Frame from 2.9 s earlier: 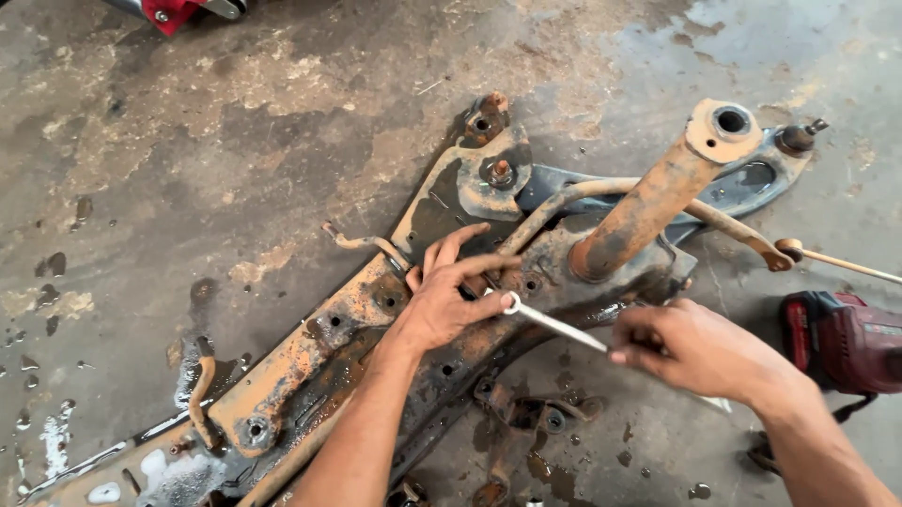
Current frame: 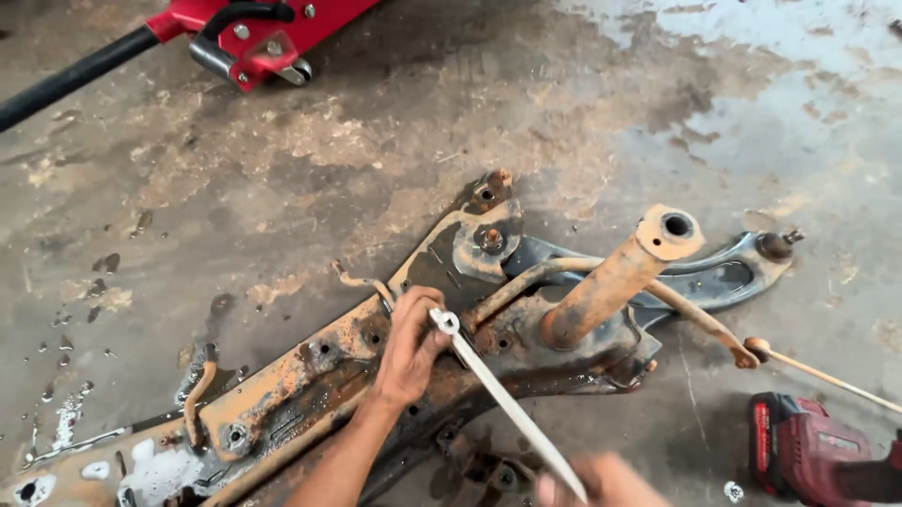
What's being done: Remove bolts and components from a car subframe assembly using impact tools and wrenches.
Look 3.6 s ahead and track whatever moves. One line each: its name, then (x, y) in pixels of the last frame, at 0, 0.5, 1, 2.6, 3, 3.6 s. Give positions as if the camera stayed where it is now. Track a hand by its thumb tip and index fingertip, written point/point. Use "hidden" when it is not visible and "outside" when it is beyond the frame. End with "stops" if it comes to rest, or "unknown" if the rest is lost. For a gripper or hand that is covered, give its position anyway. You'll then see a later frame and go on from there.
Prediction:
long silver wrench: (514, 411) (520, 354) (535, 347) (437, 385) (457, 381) (542, 334)
left hand: (450, 337)/(444, 315) (435, 299)/(433, 298) (439, 303)/(445, 304) (456, 300)/(453, 296) (441, 284)/(440, 279) (468, 295)/(458, 291)
right hand: (545, 490)/(556, 493) (551, 386)/(565, 413) (577, 363)/(582, 385) unknown

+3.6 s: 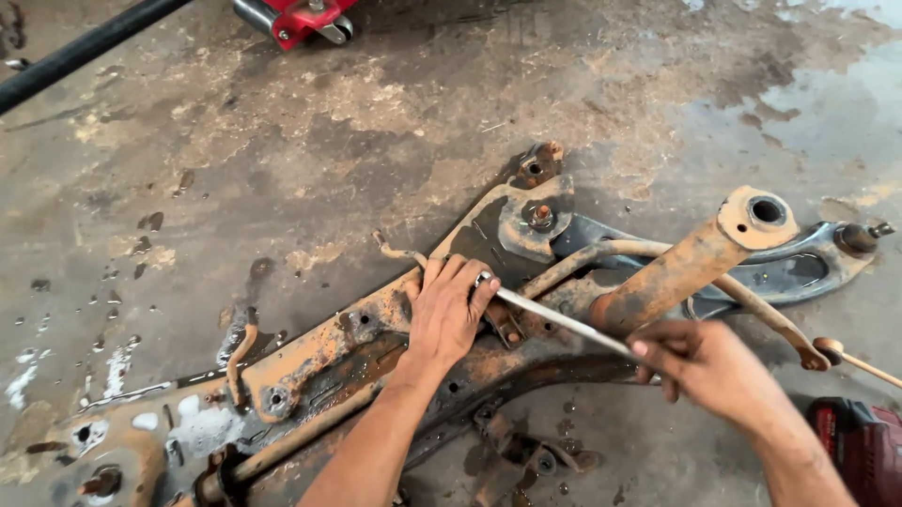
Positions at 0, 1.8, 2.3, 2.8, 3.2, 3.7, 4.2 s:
long silver wrench: (578, 328) (510, 336) (540, 361) (550, 308) (281, 346) (278, 327) (306, 337)
left hand: (499, 280)/(486, 275) (499, 287)/(491, 268) (523, 292)/(517, 270) (455, 290)/(439, 270) (191, 401)/(177, 400) (212, 408)/(210, 405) (222, 403)/(217, 389)

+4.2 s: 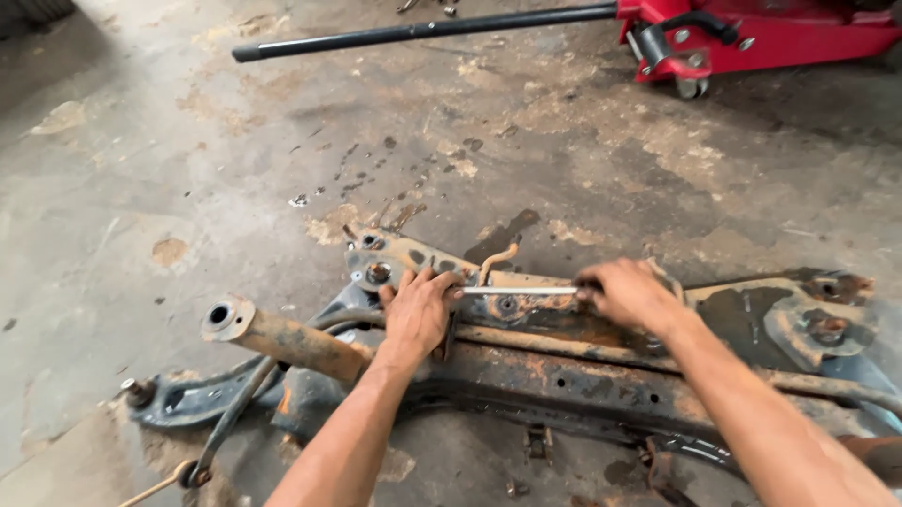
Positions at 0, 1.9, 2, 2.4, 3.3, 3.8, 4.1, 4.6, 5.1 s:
long silver wrench: (536, 292) (450, 350) (456, 370) (497, 358) (501, 297) (504, 299) (499, 287) (505, 299) (517, 285)
left hand: (461, 294)/(460, 282) (473, 269)/(460, 288) (472, 269)/(464, 289) (464, 245)/(470, 265) (442, 316)/(451, 304) (444, 318)/(457, 305) (446, 316)/(459, 303) (449, 313)/(461, 309) (476, 290)/(458, 302)

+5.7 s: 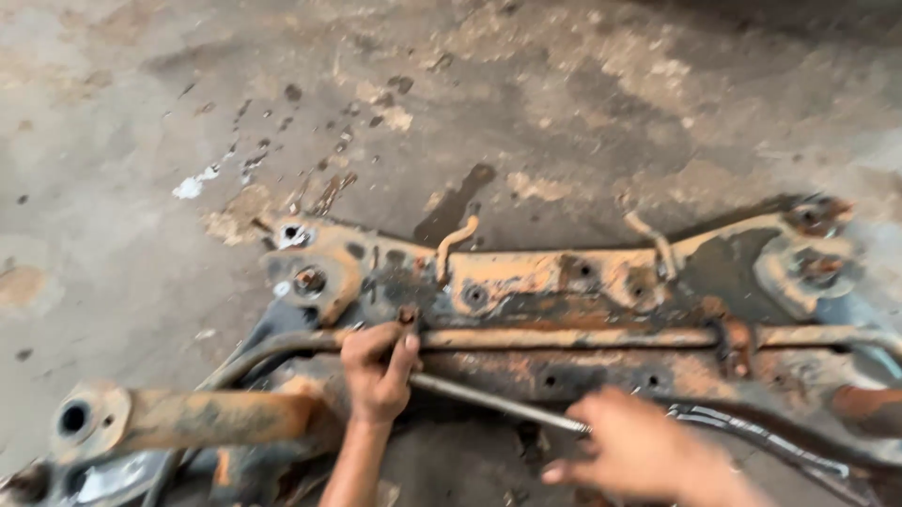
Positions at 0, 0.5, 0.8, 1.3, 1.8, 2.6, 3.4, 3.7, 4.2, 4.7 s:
long silver wrench: (514, 408) (507, 413) (504, 417) (511, 341) (475, 270) (460, 255) (477, 257) (468, 267) (474, 272) (482, 286)
left hand: (417, 335)/(408, 357) (397, 323)/(403, 354) (402, 325)/(406, 357) (374, 292)/(395, 321) (391, 268)/(385, 251) (386, 295)/(390, 273) (422, 298)/(410, 289) (443, 303)/(416, 308) (443, 303)/(418, 306) (440, 313)/(416, 306)
right hand: (552, 453)/(584, 427) (573, 497)/(590, 463) (570, 495)/(574, 468) (587, 342)/(579, 330) (521, 255)/(518, 246) (502, 228)/(492, 229) (495, 257)/(513, 233) (499, 254)/(515, 231) (518, 262)/(534, 243) (531, 284)/(543, 265)

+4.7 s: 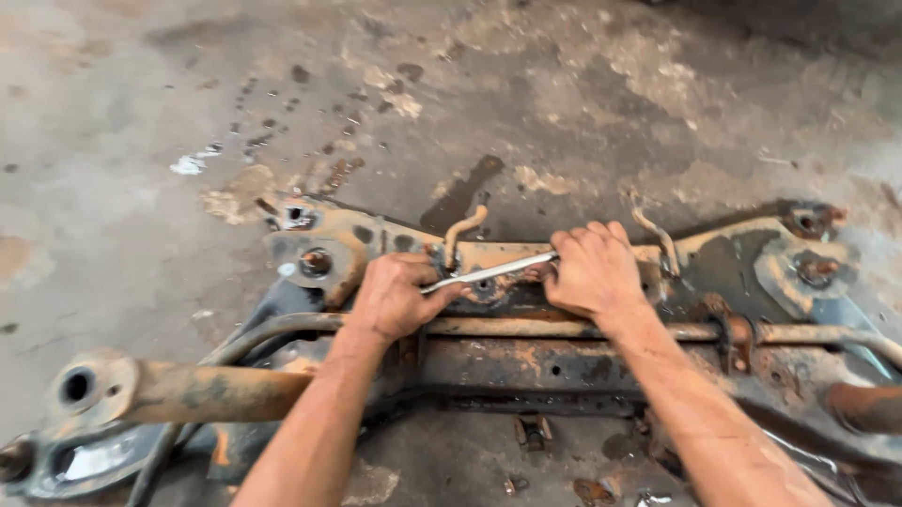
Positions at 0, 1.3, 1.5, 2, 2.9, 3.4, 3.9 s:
long silver wrench: (505, 268) (487, 276) (524, 295) (520, 298) (504, 298) (501, 259) (897, 363)
left hand: (464, 291)/(439, 284) (453, 339)/(438, 339) (466, 349)/(451, 344) (449, 336)/(438, 349) (438, 335)/(428, 335) (435, 281)/(427, 301) (793, 282)/(743, 285)
right hand: (551, 269)/(563, 251) (509, 265)/(517, 236) (551, 292)/(577, 266) (551, 289)/(569, 265) (546, 283)/(562, 264) (549, 244)/(575, 229) outside

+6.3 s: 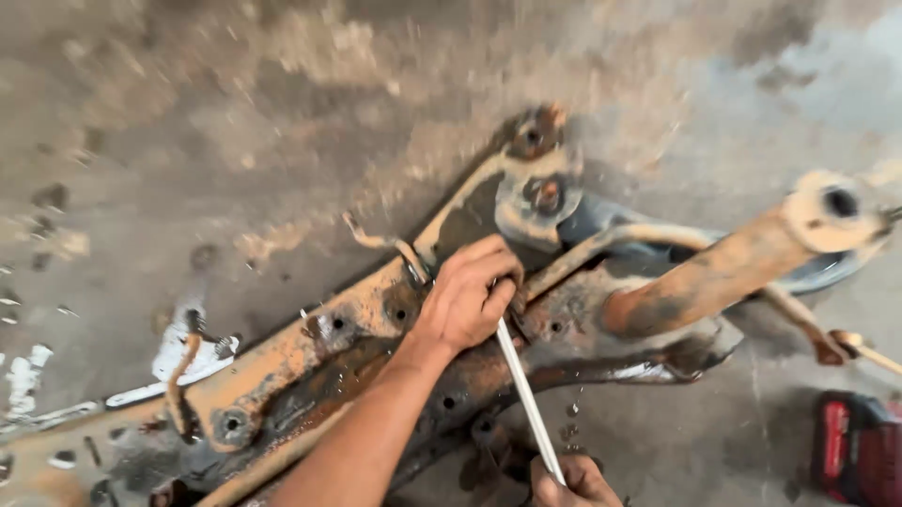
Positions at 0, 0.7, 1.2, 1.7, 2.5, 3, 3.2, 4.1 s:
long silver wrench: (528, 401) (686, 410) (683, 394) (698, 398) (663, 430) (667, 424) (674, 432) (674, 438)
left hand: (507, 283)/(512, 278) (577, 339)/(600, 311) (583, 359)/(618, 332) (582, 340)/(574, 346) (562, 348)/(552, 344) (576, 329)/(569, 322) (578, 330)/(574, 323) (568, 334)/(564, 328)
right hand: (550, 490)/(566, 500) (744, 427)/(743, 467) (739, 421)/(722, 416) (786, 477)/(765, 443) outside/(759, 501) (747, 488)/(767, 502) (756, 489)/(772, 505) outside/(743, 488)

